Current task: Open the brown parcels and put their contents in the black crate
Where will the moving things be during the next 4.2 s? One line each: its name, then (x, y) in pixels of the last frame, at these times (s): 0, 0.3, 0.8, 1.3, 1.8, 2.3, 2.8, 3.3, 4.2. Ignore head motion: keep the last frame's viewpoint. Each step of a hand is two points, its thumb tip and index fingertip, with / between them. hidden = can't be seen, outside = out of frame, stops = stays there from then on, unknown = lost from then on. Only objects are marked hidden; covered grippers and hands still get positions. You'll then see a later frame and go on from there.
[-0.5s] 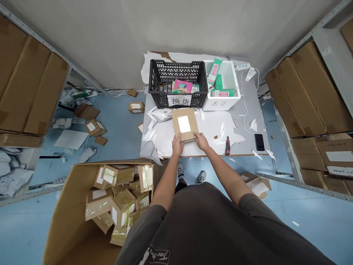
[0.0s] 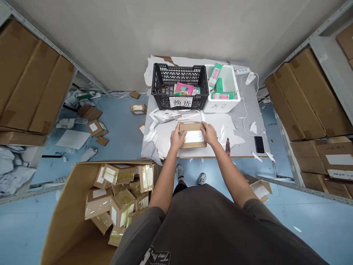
brown taped parcel with white label: (192, 135) (191, 129) (191, 124) (191, 135) (188, 127) (187, 127) (187, 132) stops
left hand: (186, 132)/(180, 122) (189, 136)/(182, 125) (187, 136)/(182, 121) (183, 131)/(177, 121) (187, 144)/(182, 132) (187, 145)/(181, 133) (186, 149)/(177, 139) (183, 149)/(182, 138) (187, 150)/(179, 142)
right hand: (202, 129)/(201, 121) (196, 137)/(199, 124) (198, 136)/(198, 123) (199, 129)/(201, 119) (194, 138)/(196, 129) (195, 143)/(196, 133) (193, 149)/(191, 139) (194, 149)/(196, 138) (189, 151)/(184, 142)

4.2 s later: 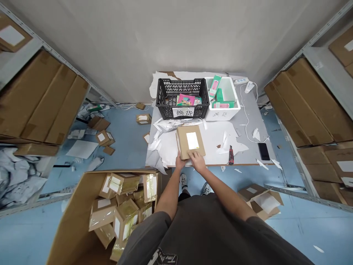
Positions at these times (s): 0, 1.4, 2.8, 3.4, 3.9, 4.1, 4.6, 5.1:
brown taped parcel with white label: (191, 142) (191, 141) (183, 144) (187, 139) (192, 144) (192, 142) (193, 139) (194, 139)
red and black utility knife: (231, 155) (231, 155) (231, 155) (231, 155) (231, 155) (231, 155) (231, 155) (229, 144)
right hand: (192, 159)/(187, 150) (193, 161)/(187, 153) (194, 160)/(193, 148) (194, 154)/(192, 145) (191, 162)/(185, 157) (200, 156)/(197, 149) (235, 156)/(236, 151) (227, 148)/(228, 146)

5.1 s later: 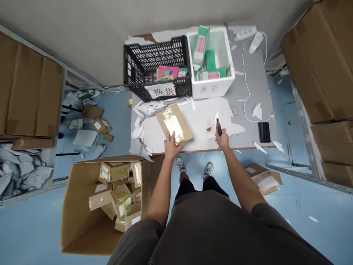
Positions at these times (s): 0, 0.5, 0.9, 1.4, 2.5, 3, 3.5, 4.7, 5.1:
brown taped parcel with white label: (174, 125) (173, 131) (173, 129) (175, 129) (170, 134) (169, 134) (168, 136) stops
red and black utility knife: (218, 128) (167, 117) (169, 122) (185, 144) (199, 144) (194, 144) (193, 140) (193, 151) (199, 151)
left hand: (183, 144)/(173, 132) (168, 133)/(162, 115) (169, 133)/(163, 116) (169, 131)/(162, 115) (173, 142)/(163, 130) (176, 150)/(180, 136) (178, 151)/(178, 136) (177, 151)/(178, 136) (177, 139)/(177, 133)
right hand: (217, 133)/(219, 130) (168, 119)/(169, 113) (170, 127)/(169, 117) (186, 149)/(184, 141) (201, 149)/(198, 139) (197, 148)/(194, 139) (195, 144)/(191, 138) (191, 151)/(190, 147) (196, 152)/(196, 146)

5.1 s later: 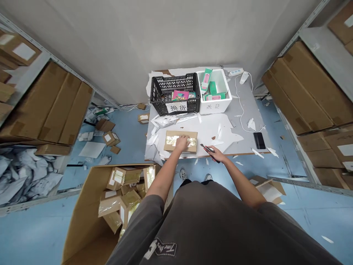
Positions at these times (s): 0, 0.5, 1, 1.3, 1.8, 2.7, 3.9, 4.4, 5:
brown taped parcel with white label: (181, 141) (181, 141) (181, 142) (181, 142) (181, 142) (177, 142) (173, 139) (173, 141) (173, 142)
red and black utility knife: (209, 151) (204, 146) (202, 144) (203, 143) (204, 139) (196, 136) (188, 129) (195, 142) (192, 139)
left hand: (190, 142)/(190, 138) (190, 141)/(192, 134) (191, 142)/(192, 136) (190, 141)/(192, 136) (191, 142)/(192, 138) (176, 142)/(174, 134) (176, 150)/(178, 140) (182, 152)/(182, 140) (182, 153)/(182, 139)
right hand: (207, 152)/(206, 148) (204, 148)/(205, 146) (203, 145)/(202, 143) (203, 144)/(203, 142) (204, 141)/(204, 139) (190, 140)/(195, 139) (185, 133)/(187, 129) (195, 142)/(195, 144) (193, 142)/(194, 140)

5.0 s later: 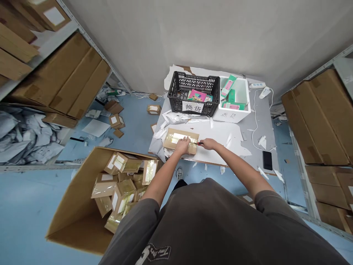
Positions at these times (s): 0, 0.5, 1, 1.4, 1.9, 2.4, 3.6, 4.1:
red and black utility knife: (201, 143) (206, 153) (206, 157) (208, 154) (202, 147) (201, 146) (203, 142) (211, 146)
left hand: (188, 154)/(191, 140) (188, 155)/(190, 140) (190, 152)/(191, 140) (190, 144)/(194, 134) (190, 143)/(193, 137) (190, 142)/(192, 138) stops
right hand: (201, 146)/(203, 145) (200, 149)/(204, 151) (200, 154)/(204, 156) (207, 152)/(206, 155) (202, 149)/(202, 147) (202, 147)/(203, 145) (201, 143)/(201, 141) (210, 144)/(211, 144)

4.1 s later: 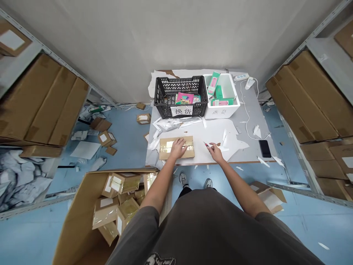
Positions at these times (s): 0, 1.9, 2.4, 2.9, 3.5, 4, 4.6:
brown taped parcel with white label: (176, 147) (190, 147) (189, 146) (181, 145) stops
red and black utility knife: (208, 147) (226, 153) (226, 153) (226, 153) (226, 148) (225, 143) (176, 137)
left hand: (187, 146)/(186, 141) (183, 153)/(181, 149) (186, 158)/(183, 153) (173, 159)/(170, 159) (180, 151)/(173, 144) (179, 149)/(174, 142) (178, 148)/(169, 135)
right hand: (208, 145)/(208, 145) (185, 157)/(185, 150) (196, 156)/(201, 148) (184, 165)/(180, 159) (226, 152)/(227, 150) (221, 142)/(223, 143) (178, 137)/(178, 135)

